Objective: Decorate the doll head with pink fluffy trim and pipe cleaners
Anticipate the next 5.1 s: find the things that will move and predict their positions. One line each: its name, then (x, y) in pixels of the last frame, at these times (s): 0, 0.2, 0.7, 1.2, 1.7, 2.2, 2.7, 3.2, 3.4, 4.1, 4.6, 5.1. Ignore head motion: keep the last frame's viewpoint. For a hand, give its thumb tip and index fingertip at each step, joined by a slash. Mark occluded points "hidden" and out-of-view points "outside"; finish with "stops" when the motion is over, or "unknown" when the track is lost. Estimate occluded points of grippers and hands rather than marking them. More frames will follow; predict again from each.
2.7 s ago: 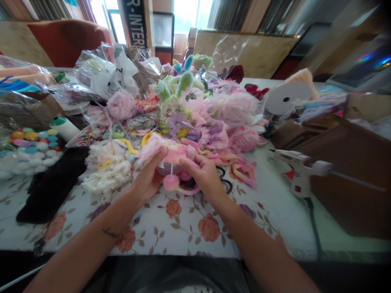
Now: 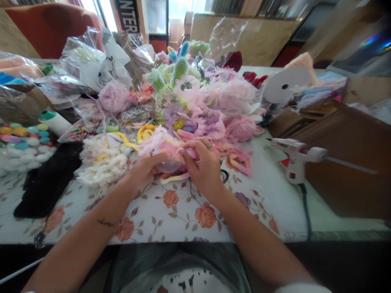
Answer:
clear doll head with pink fluffy trim: (169, 157) (170, 158) (166, 152) (166, 155) (165, 156) (165, 156) (167, 154) (170, 155) (169, 151) (184, 148) (183, 153) (180, 157)
pink and yellow chunky yarn strand: (176, 178) (179, 188) (173, 188) (173, 188) (172, 189) (171, 189) (172, 189) (175, 189) (177, 188) (188, 185) (186, 184) (183, 185)
left hand: (173, 155)/(174, 156) (170, 153)/(174, 154) (164, 147)/(171, 148) (168, 151)/(170, 153) (170, 152)/(173, 155) (173, 152)/(175, 154) (173, 154)/(169, 156) (172, 150)/(176, 150) (164, 143)/(174, 146) (163, 146)/(162, 147) (171, 154)/(173, 149) (170, 151)/(169, 152)
right hand: (184, 149)/(182, 149) (182, 147)/(185, 144) (184, 150)/(182, 149) (180, 153)/(176, 153) (178, 154)/(175, 155) (179, 154)/(176, 156) (178, 155)/(176, 157) (186, 146)/(190, 140) (179, 152)/(195, 128) (190, 152)/(191, 136) (175, 166)/(189, 133) (176, 167)/(186, 132)

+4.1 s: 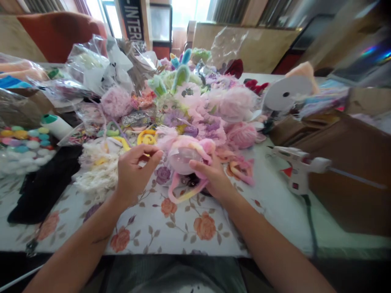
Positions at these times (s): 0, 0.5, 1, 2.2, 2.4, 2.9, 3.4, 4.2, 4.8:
clear doll head with pink fluffy trim: (184, 155) (182, 161) (179, 164) (177, 166) (178, 166) (178, 166) (176, 167) (176, 169) (176, 173)
pink and yellow chunky yarn strand: (186, 195) (184, 196) (181, 197) (179, 198) (179, 198) (179, 198) (180, 200) (182, 199) (188, 203)
left hand: (163, 153)/(161, 154) (171, 161)/(172, 156) (169, 158)/(168, 160) (167, 160)/(168, 163) (168, 160)/(169, 161) (169, 161)/(170, 161) (170, 161)/(167, 157) (169, 160)/(169, 154) (170, 162)/(168, 163)
right hand: (189, 161)/(191, 143) (174, 174)/(189, 140) (174, 175)/(186, 139) (172, 178)/(184, 144) (173, 178)/(183, 143) (172, 180)/(184, 147) (174, 179)/(183, 144) (176, 176)/(184, 140) (176, 177)/(180, 150)

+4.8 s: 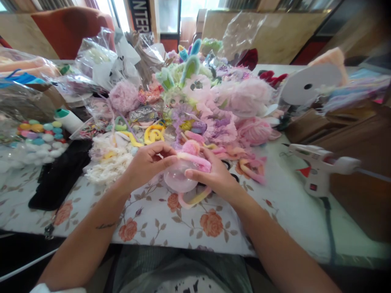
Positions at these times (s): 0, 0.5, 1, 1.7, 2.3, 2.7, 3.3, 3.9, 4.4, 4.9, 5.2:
pink and yellow chunky yarn strand: (195, 199) (195, 200) (194, 196) (220, 154) stops
right hand: (183, 172)/(187, 146) (182, 172)/(187, 148) (185, 165)/(196, 142) (174, 182)/(184, 153) (172, 184)/(180, 155) (172, 184)/(180, 155) (175, 180)/(184, 152) (174, 182)/(182, 154) (174, 181)/(184, 153) (174, 182)/(181, 155) (173, 182)/(180, 156)

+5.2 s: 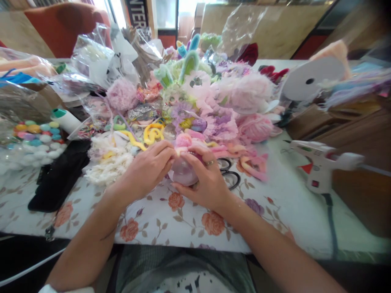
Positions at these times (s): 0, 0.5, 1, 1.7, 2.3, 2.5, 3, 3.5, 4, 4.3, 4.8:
clear doll head with pink fluffy trim: (183, 165) (185, 164) (185, 165) (185, 165) (185, 164) (186, 164) (185, 164) (188, 162) (188, 157) (181, 150) (183, 151)
pink and yellow chunky yarn strand: (221, 150) (224, 149) (223, 150) (224, 150) (224, 150) (225, 150) (224, 150) (189, 196) (192, 197) (193, 195) (197, 194)
left hand: (174, 160)/(176, 162) (178, 152)/(177, 147) (177, 155)/(178, 148) (178, 154)/(179, 148) (174, 146)/(176, 143) (179, 151)/(177, 143) (179, 151)/(178, 144) (166, 141)/(162, 144) (184, 158)/(179, 141) (181, 157)/(160, 126) (189, 169)/(165, 128)
right hand: (174, 182)/(180, 155) (174, 183)/(187, 148) (173, 183)/(185, 151) (175, 182)/(185, 151) (174, 182)/(186, 149) (174, 183)/(186, 149) (174, 183)/(186, 149) (175, 177)/(193, 144) (179, 178)/(194, 142) (184, 175)/(190, 153) (199, 153)/(203, 141)

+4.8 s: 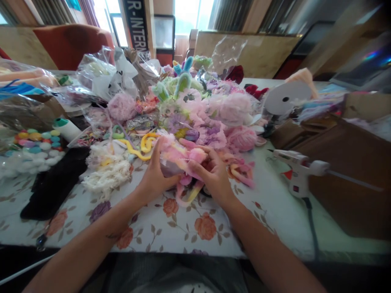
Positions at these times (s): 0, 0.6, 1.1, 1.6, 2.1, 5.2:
left hand: (183, 176)/(161, 138) (181, 171)/(165, 142) (180, 170)/(171, 149) (172, 166)/(170, 159) (173, 167)/(175, 155) unknown
right hand: (190, 160)/(194, 149) (166, 135)/(169, 120) (173, 177)/(185, 143) (174, 180)/(180, 152) (173, 180)/(180, 151) (175, 176)/(189, 144)

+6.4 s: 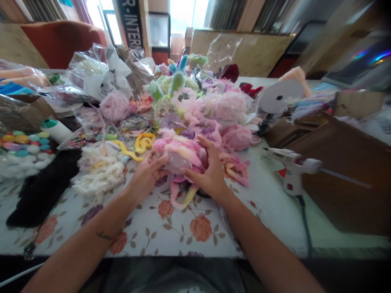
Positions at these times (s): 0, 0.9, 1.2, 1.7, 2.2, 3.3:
clear doll head with pink fluffy trim: (180, 155) (168, 157) (166, 156) (168, 156) (151, 143) (157, 145)
pink and yellow chunky yarn strand: (186, 201) (186, 205) (181, 207) (168, 171) (150, 184) (169, 208)
left hand: (168, 156)/(165, 144) (174, 165)/(173, 155) (175, 167)/(173, 158) (160, 152)/(167, 156) (144, 140)/(153, 140) (152, 146)/(147, 157)
right hand: (180, 170)/(197, 136) (182, 165)/(183, 165) (186, 171)/(182, 167) (170, 189)/(159, 188) (160, 199)/(149, 196) (293, 178)/(310, 176)

